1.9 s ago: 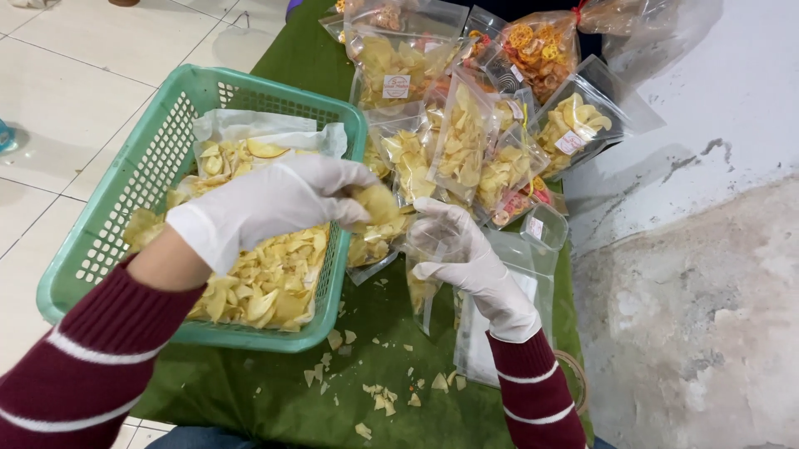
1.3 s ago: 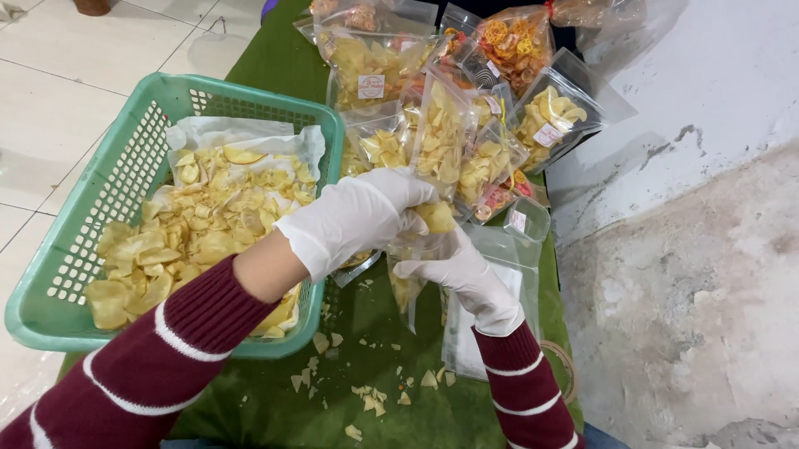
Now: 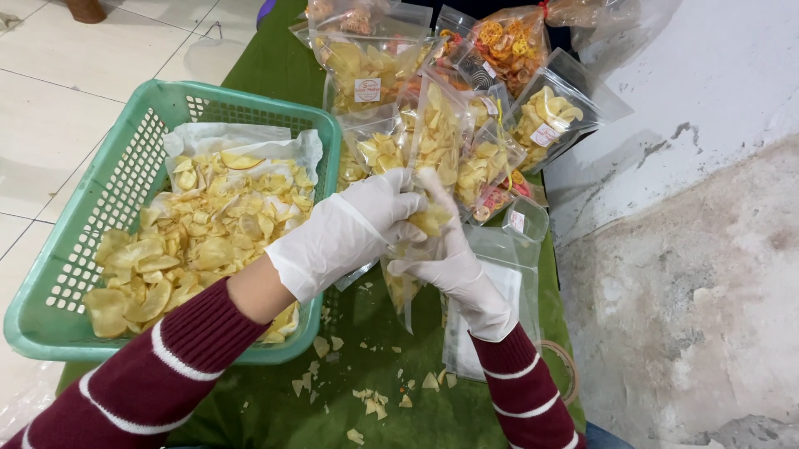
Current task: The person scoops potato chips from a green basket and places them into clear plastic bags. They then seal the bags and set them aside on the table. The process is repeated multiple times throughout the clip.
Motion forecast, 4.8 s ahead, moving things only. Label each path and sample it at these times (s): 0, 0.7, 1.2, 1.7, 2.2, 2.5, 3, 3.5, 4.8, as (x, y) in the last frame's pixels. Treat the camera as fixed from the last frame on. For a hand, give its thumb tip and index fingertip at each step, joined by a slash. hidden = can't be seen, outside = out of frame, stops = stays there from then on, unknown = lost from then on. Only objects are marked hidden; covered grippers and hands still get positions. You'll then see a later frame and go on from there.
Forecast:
clear zip bag partly filled with chips: (406, 274) (410, 271) (418, 265) (421, 256) (411, 250) (416, 250) (424, 232) (416, 222) (395, 257)
left hand: (415, 231)/(422, 210) (416, 226)/(427, 200) (429, 231)/(430, 216) (405, 211)/(410, 213) (410, 199)/(402, 207) (423, 199)/(413, 185) (418, 219)/(410, 210) (397, 201)/(389, 209) (317, 188)/(309, 182)
right hand: (387, 273)/(423, 184) (399, 247)/(425, 194) (395, 242)/(416, 197) (404, 245)/(457, 167) (409, 238)/(427, 226) (419, 237)/(430, 233) (446, 225)/(461, 227) (452, 223)/(456, 222) (417, 234)/(418, 233)

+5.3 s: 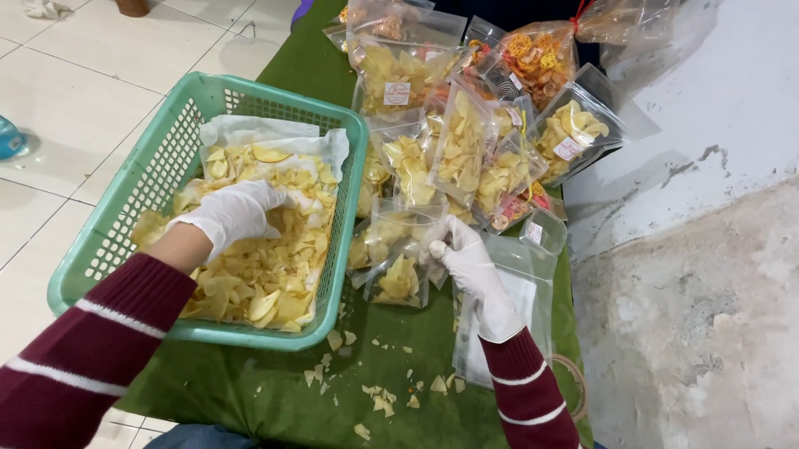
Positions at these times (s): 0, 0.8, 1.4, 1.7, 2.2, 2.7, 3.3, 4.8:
clear zip bag partly filled with chips: (403, 259) (407, 257) (412, 256) (413, 256) (430, 245) (450, 245) (444, 244) (467, 217)
left hand: (275, 235)/(293, 205) (414, 203)/(417, 194) (400, 216)/(422, 201) (402, 215)/(425, 213) (409, 169)/(418, 154) (398, 230)/(396, 220) (446, 189)/(441, 181) (470, 253)/(454, 180)
right hand: (426, 244)/(427, 238) (425, 244)/(430, 238) (429, 244)/(434, 238) (431, 245)/(435, 237) (448, 239)/(452, 232) (479, 236)/(484, 231) (467, 234)/(471, 228) (495, 215)/(501, 223)

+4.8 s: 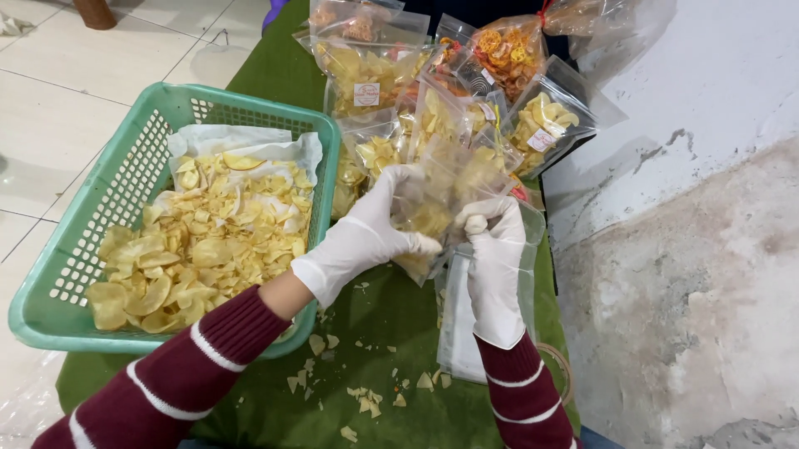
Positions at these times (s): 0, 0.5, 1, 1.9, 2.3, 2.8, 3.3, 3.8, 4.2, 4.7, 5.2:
clear zip bag partly filled with chips: (437, 212) (432, 216) (434, 217) (431, 217) (427, 212) (427, 211) (420, 216) (410, 234) (408, 253) (392, 252) (392, 264)
left hand: (441, 247)/(423, 176) (438, 255)/(429, 214) (448, 255)/(437, 216) (450, 244)/(438, 221) (440, 227)/(432, 205) (409, 210)/(406, 195) (394, 200)/(393, 193) (390, 224)/(387, 220) (391, 241)/(388, 237) (390, 244)/(388, 195) (394, 250)/(394, 204)
right hand: (464, 209)/(470, 217) (436, 220)/(446, 201) (436, 224)/(439, 215) (423, 217)/(432, 201) (423, 219)/(428, 198) (443, 211)/(451, 208) (434, 219)/(443, 213) (425, 219)/(436, 212) (422, 230)/(435, 232) (413, 227)/(426, 231) (416, 258)/(423, 255)

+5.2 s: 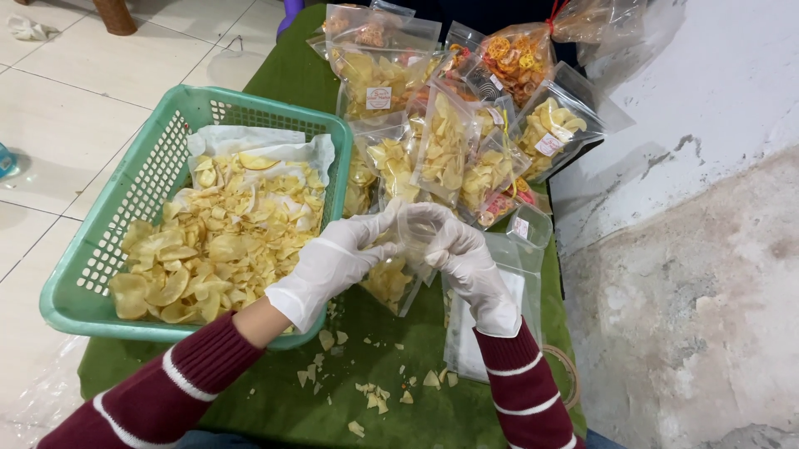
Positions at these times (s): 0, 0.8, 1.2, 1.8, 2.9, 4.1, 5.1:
handful of yellow potato chips: hidden hidden hidden hidden (347, 164) (421, 207) hidden
left hand: (402, 247)/(403, 202) (233, 309)/(262, 262) (249, 324)/(279, 274) (253, 274)/(264, 258) (351, 154)/(350, 139) (439, 205)/(440, 192) (278, 229)/(288, 209)
right hand: (423, 254)/(431, 252) (425, 239)/(433, 237) (424, 239)/(431, 238) (423, 239)/(431, 238) (424, 240)/(430, 240) (420, 228)/(432, 229) (425, 227)/(436, 232)

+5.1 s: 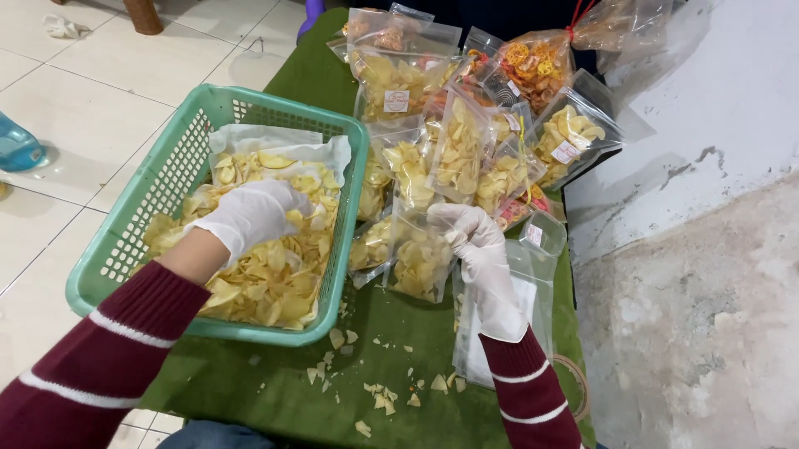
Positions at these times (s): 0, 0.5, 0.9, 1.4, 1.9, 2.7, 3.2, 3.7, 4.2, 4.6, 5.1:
handful of yellow potato chips: hidden hidden hidden hidden hidden hidden (410, 160) (431, 194) stops
left hand: (295, 225)/(305, 206) (209, 213)/(219, 193) (211, 244)/(221, 202) (239, 235)/(251, 194) (305, 246)/(308, 224) (307, 239)/(308, 223) (417, 174)/(420, 145) (435, 204)/(439, 177) (431, 213)/(440, 185) (429, 209)/(440, 187) (432, 202)/(437, 181)

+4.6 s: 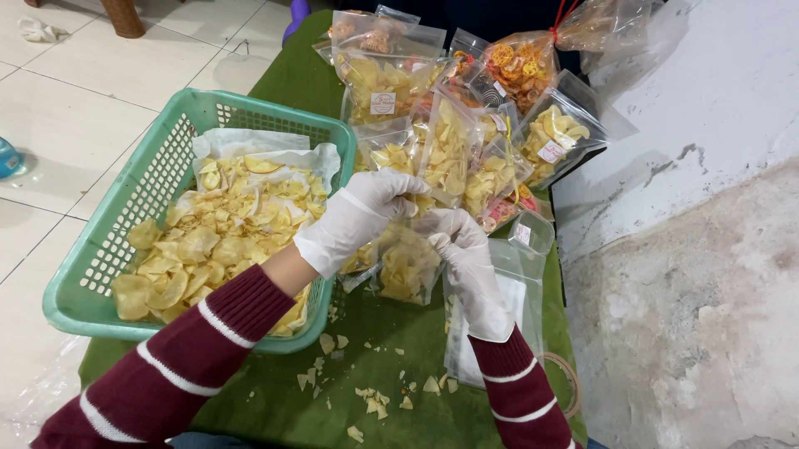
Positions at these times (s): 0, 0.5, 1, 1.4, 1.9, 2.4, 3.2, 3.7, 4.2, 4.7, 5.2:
clear zip bag partly filled with chips: (411, 259) (410, 259) (412, 258) (412, 255) (412, 255) (419, 244) (402, 262) stops
left hand: (417, 211)/(427, 190) (420, 205)/(425, 184) (415, 218)/(425, 203) (417, 221)/(421, 213) (429, 209)/(431, 206) (425, 212)/(417, 186) (410, 235)/(404, 222) (291, 254)/(303, 238) (273, 318)/(292, 287) (275, 304)/(289, 288) (274, 281)/(284, 266)
right hand: (419, 230)/(432, 230) (427, 229)/(439, 235) (423, 229)/(437, 233) (420, 228)/(432, 232) (425, 221)/(435, 227) (449, 216)/(455, 221) (427, 243)/(433, 235) stops

